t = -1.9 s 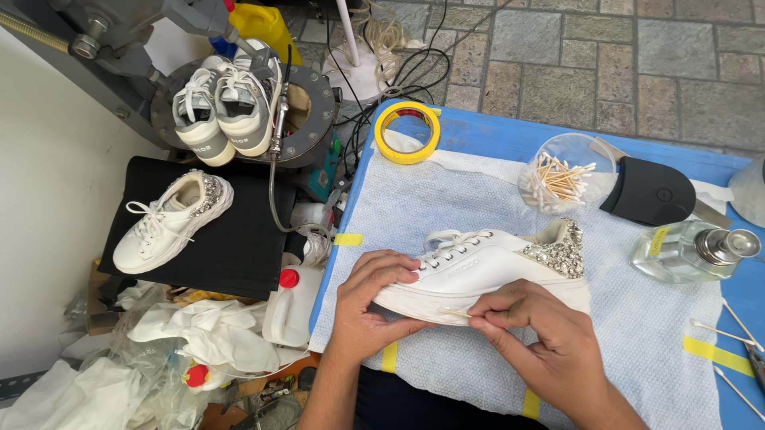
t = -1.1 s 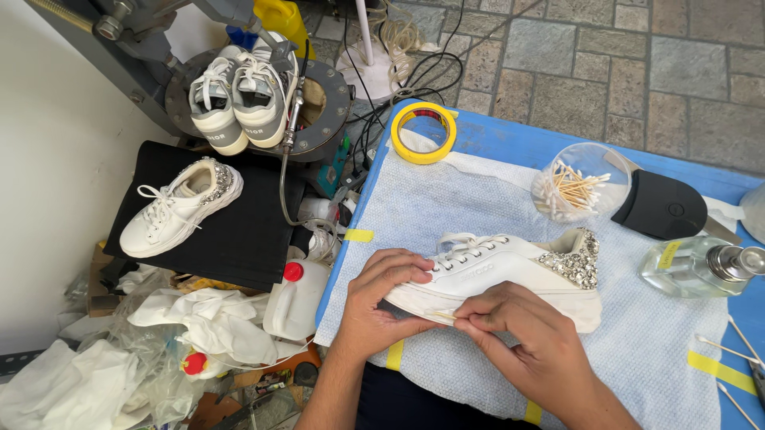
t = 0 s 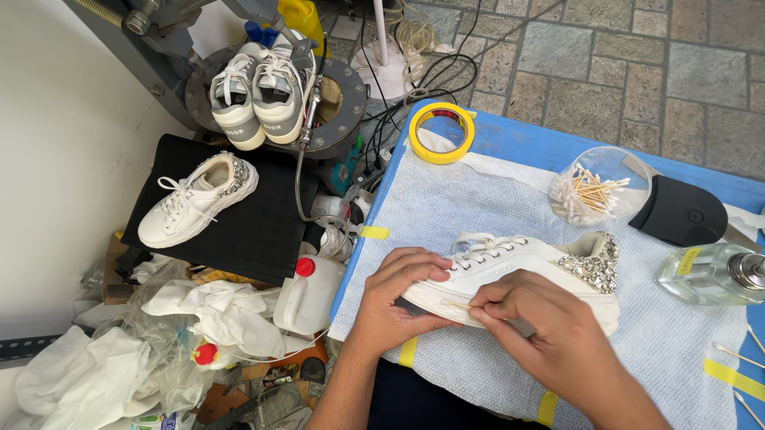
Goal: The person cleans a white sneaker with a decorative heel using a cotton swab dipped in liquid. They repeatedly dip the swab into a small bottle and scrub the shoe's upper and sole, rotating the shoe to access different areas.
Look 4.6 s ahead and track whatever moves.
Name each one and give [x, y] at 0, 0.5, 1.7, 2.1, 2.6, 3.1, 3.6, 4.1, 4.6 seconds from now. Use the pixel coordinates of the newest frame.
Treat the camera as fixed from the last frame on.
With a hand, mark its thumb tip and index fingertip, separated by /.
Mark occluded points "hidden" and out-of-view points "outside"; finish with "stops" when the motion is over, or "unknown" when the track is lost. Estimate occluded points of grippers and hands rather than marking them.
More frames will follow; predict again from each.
white sneaker with jeweled heel: [516, 276] [522, 285] [547, 303] [563, 303] [555, 299] [555, 300] [555, 295] [556, 294] [559, 311]
wooden cotton swab: [460, 306] [475, 325] [639, 362] [606, 354] [587, 359] [576, 362] [555, 352] [534, 350] [614, 372]
left hand: [461, 326]/[447, 275] [460, 342]/[446, 286] [439, 301]/[442, 294] [510, 372]/[476, 287] [493, 337]/[477, 280] [496, 337]/[478, 280] [494, 331]/[479, 276] [497, 332]/[480, 275] [497, 364]/[476, 298]
right hand: [480, 321]/[495, 315] [497, 354]/[513, 346] [648, 375]/[654, 360] [600, 366]/[616, 357] [582, 373]/[593, 372] [573, 377]/[581, 371] [547, 361]/[557, 358] [532, 365]/[538, 359] [618, 389]/[623, 385]

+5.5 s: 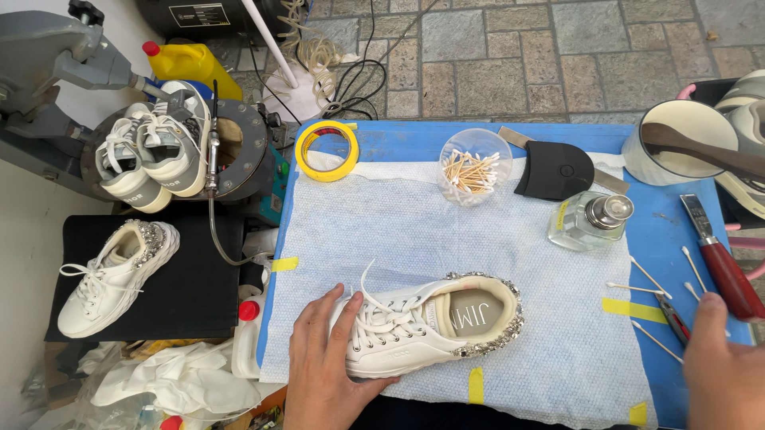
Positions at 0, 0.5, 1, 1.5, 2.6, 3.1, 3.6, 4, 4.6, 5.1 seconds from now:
white sneaker with jeweled heel: [426, 326] [428, 306] [399, 288] [410, 287] [410, 287] [401, 282] [408, 292] [433, 268] [386, 273] [409, 303]
wooden cotton swab: [696, 295] [721, 313] [721, 313] [721, 313] [721, 313] [721, 313] [721, 313] [721, 313] hidden hidden
left hand: [399, 384]/[361, 290] [384, 352]/[358, 264] [368, 338]/[343, 248] [373, 351]/[339, 257] [357, 315]/[345, 306] [286, 303]/[284, 282] [335, 295]/[310, 240] [300, 282]/[354, 220] [219, 261]/[223, 247] [192, 246]/[152, 250]
right hand: [706, 312]/[711, 339] [477, 347]/[506, 263] [446, 330]/[481, 242] [570, 330]/[575, 307] [511, 341]/[522, 276] [475, 333]/[466, 268] [484, 349]/[479, 288] [479, 345]/[519, 273] [446, 327]/[449, 287] [480, 299]/[465, 290]

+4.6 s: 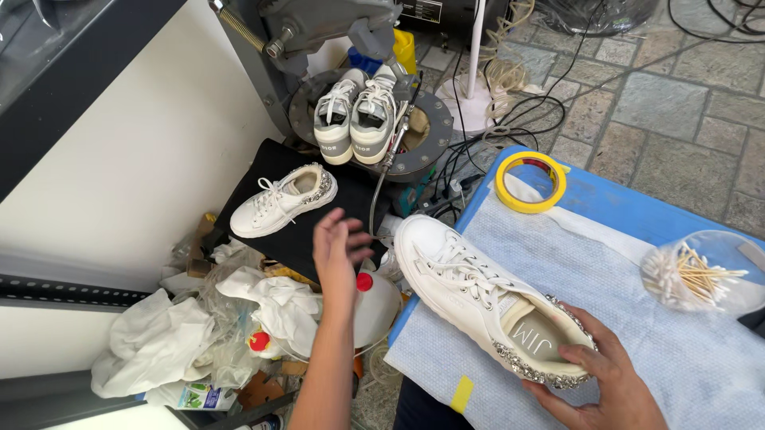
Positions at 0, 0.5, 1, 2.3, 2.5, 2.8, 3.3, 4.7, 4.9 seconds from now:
white sneaker with jeweled heel: [493, 303] [489, 340] [615, 376] [298, 307] [267, 243] [245, 201] [256, 220] stops
white sneaker with jeweled heel and tied bow: [283, 201] [254, 212] [342, 256] [509, 326] [509, 326] [509, 326] [509, 326] [611, 361] [606, 367]
left hand: [339, 223]/[342, 211] [307, 198]/[276, 188] [402, 302]/[366, 273] [314, 349]/[312, 311] [278, 265]/[273, 250] [255, 200]/[250, 209] [247, 218]/[208, 241] [622, 344]/[615, 326] [654, 323]/[639, 307]
right hand: [532, 386]/[557, 348] [570, 372]/[555, 354] outside/[679, 380] [356, 405]/[343, 359] [382, 405]/[388, 349] [460, 418]/[464, 366] [533, 405]/[558, 367] [696, 391]/[696, 329] [680, 414]/[731, 337]

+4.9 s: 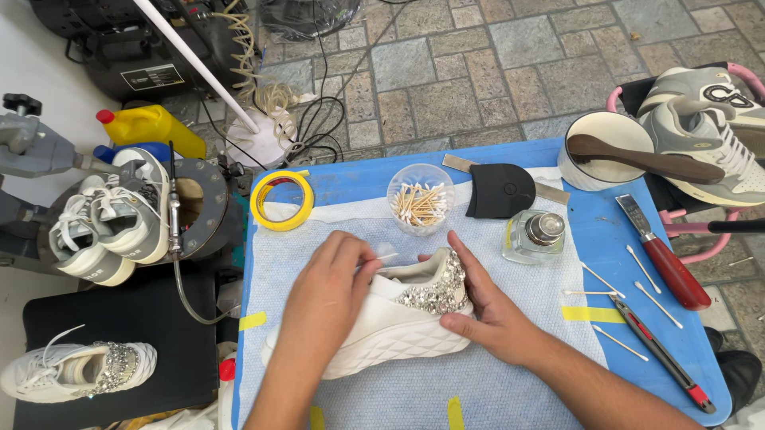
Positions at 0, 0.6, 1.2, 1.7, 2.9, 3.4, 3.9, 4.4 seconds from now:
wooden cotton swab: hidden hidden hidden hidden hidden [446, 201] [610, 221] [615, 224]
left hand: [378, 267]/[364, 261] [413, 289]/[404, 267] [409, 284]/[397, 251] [403, 278]/[399, 261] [344, 330]/[366, 263] [348, 325]/[369, 260] [349, 324]/[369, 271] [355, 320]/[372, 266]
right hand: [445, 315]/[455, 238] [454, 316]/[453, 254] [459, 313]/[454, 247] [449, 299]/[450, 245] [441, 209]/[423, 197] [438, 202]/[432, 194] [612, 220]/[605, 229] [550, 241]/[601, 239]

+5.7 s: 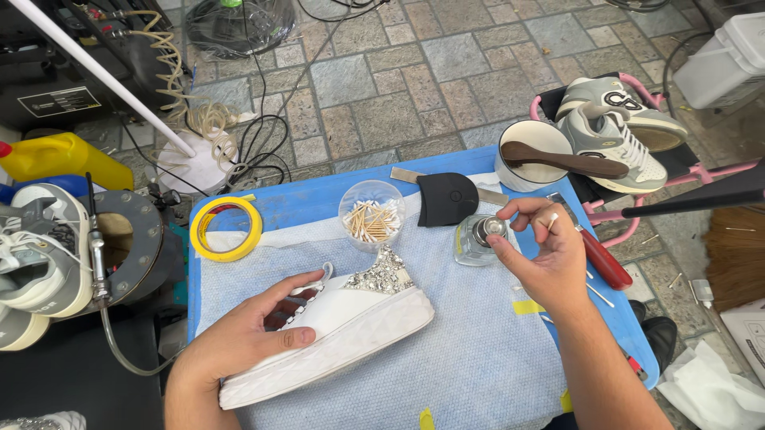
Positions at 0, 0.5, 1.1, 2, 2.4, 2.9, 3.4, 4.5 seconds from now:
white sneaker with jeweled heel and tied bow: [335, 328] [332, 331] [338, 338] [343, 342] [345, 340] [344, 342] [348, 342] [351, 345]
wooden cotton swab: [551, 223] [540, 224] [529, 227] [441, 321] [436, 323] [432, 325] [452, 315] [432, 312]
left hand: [315, 339]/[325, 274] [317, 346]/[327, 281] [316, 366]/[326, 288] [379, 410]/[347, 276] [377, 397]/[354, 278] [377, 399]/[355, 278] [369, 403]/[362, 278] [370, 404]/[365, 281]
right hand: [490, 241]/[536, 236] [550, 230]/[545, 234] [525, 236]/[532, 229] [439, 331]/[434, 319] [436, 333]/[433, 321] [438, 334]/[432, 323] [456, 328]/[435, 320] [436, 320]/[424, 314]

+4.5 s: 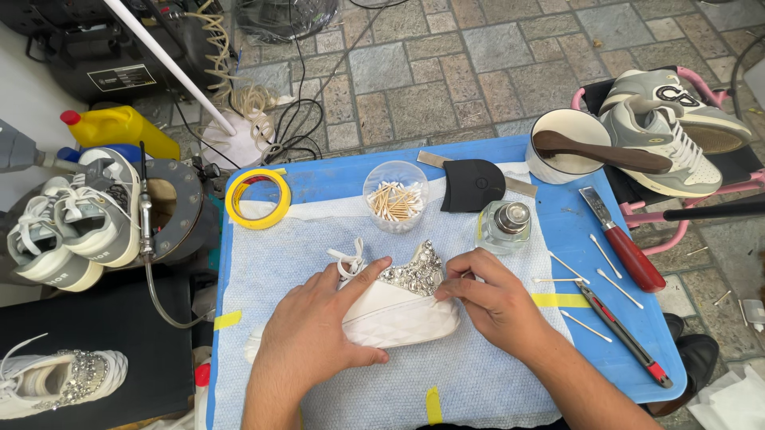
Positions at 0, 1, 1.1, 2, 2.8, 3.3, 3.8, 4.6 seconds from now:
wooden cotton swab: [452, 291] [477, 299] [533, 266] [500, 290] [431, 301] [435, 304] [442, 307] [462, 305]
right hand: [456, 300]/[444, 292] [487, 302]/[475, 294] [513, 262]/[513, 254] [491, 291]/[488, 282] [428, 313]/[425, 301] [435, 312]/[431, 302] [446, 309]/[441, 301] [461, 309]/[457, 304]

